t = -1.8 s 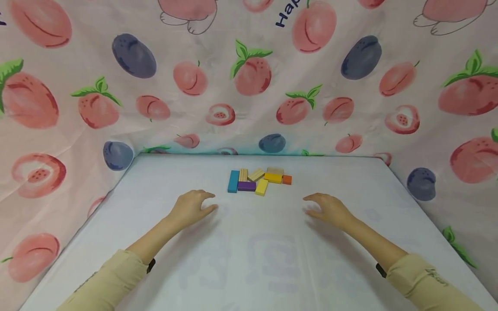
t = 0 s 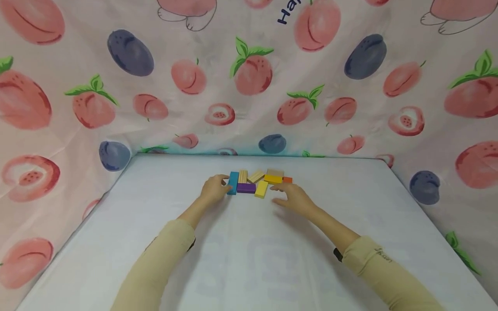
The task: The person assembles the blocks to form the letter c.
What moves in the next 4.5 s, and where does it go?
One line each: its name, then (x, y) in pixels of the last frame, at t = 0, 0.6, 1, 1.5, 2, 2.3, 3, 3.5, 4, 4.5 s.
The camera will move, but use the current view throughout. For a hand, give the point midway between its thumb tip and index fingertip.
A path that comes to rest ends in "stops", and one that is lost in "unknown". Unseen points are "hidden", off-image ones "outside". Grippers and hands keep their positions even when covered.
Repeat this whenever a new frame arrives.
blue block: (233, 182) (233, 183) (233, 183) (233, 182) (230, 187) (230, 187) (230, 189) (233, 198) (234, 209) (241, 218)
purple block: (246, 187) (246, 187) (245, 188) (243, 187) (243, 187) (244, 189) (252, 185) (254, 193) (258, 210) (264, 222)
left hand: (232, 182) (232, 180) (232, 183) (232, 183) (233, 180) (231, 182) (232, 183) (233, 191) (235, 201) (244, 210)
right hand: (273, 195) (252, 188) (248, 185) (248, 187) (248, 189) (250, 190) (257, 187) (258, 195) (260, 212) (266, 225)

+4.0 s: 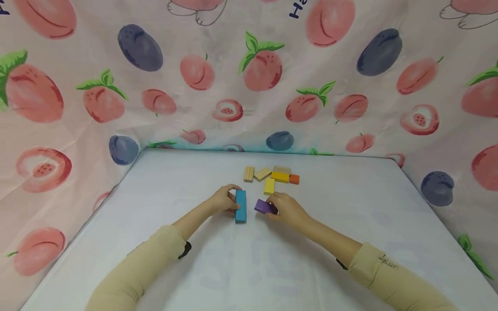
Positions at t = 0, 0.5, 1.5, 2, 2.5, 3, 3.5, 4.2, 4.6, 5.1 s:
blue block: (240, 206) (248, 215) stops
purple block: (265, 207) (271, 220) (264, 232) (258, 239) stops
left hand: (242, 198) (251, 207) stops
right hand: (267, 210) (272, 223) (266, 235) (260, 242) stops

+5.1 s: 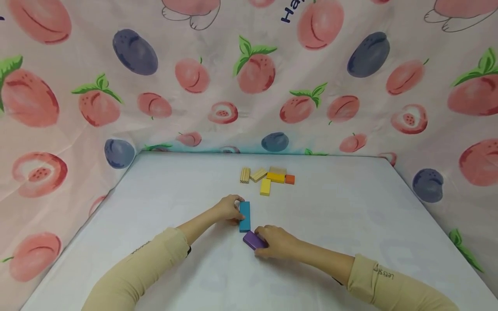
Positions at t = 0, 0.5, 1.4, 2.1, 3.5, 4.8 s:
deep yellow block: (275, 177) (275, 177) (275, 177) (278, 172) (281, 167) (281, 167)
tan wooden block: (277, 170) (277, 170) (277, 170) (279, 166) (282, 161) (282, 161)
left hand: (245, 209) (246, 209) (250, 217) (250, 223) stops
right hand: (256, 244) (256, 245) (266, 206) (270, 189) (255, 174) (258, 174)

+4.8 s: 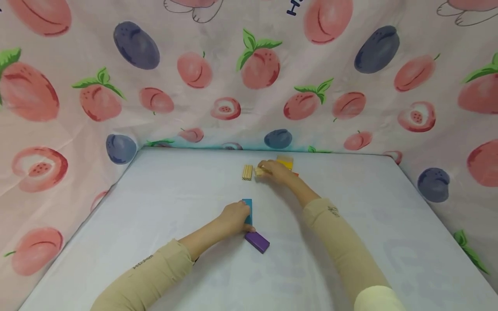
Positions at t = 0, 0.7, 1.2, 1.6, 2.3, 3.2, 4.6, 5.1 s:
pale wooden block: (262, 173) (257, 176) (254, 190) stops
right hand: (260, 171) (256, 177) (254, 190) (252, 191) (251, 191) (250, 189) (254, 187) (256, 184)

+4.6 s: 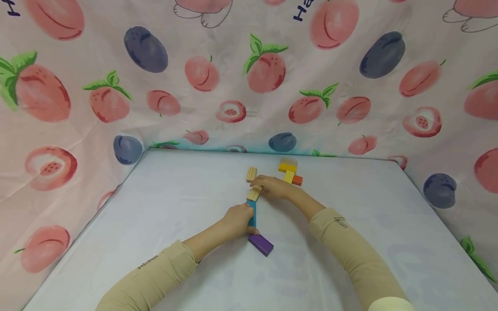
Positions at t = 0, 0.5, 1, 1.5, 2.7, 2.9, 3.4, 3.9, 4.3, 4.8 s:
striped wooden block: (251, 175) (251, 175) (251, 175) (251, 175) (260, 176) (263, 175) (268, 179) (277, 178) (284, 177) (276, 178)
right hand: (258, 189) (260, 186) (262, 181) (256, 173) (260, 176) (263, 175) (269, 179) (278, 177) (285, 177) (277, 178)

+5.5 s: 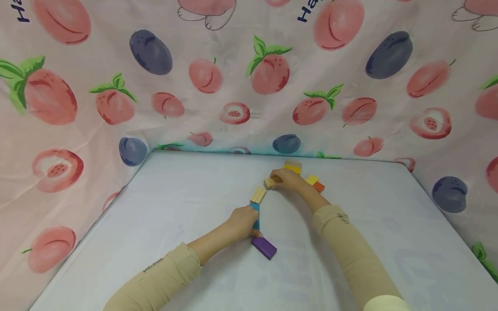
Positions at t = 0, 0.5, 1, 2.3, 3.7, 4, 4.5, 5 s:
right hand: (273, 183) (271, 185) (271, 186) (272, 183) (292, 169) (296, 169) stops

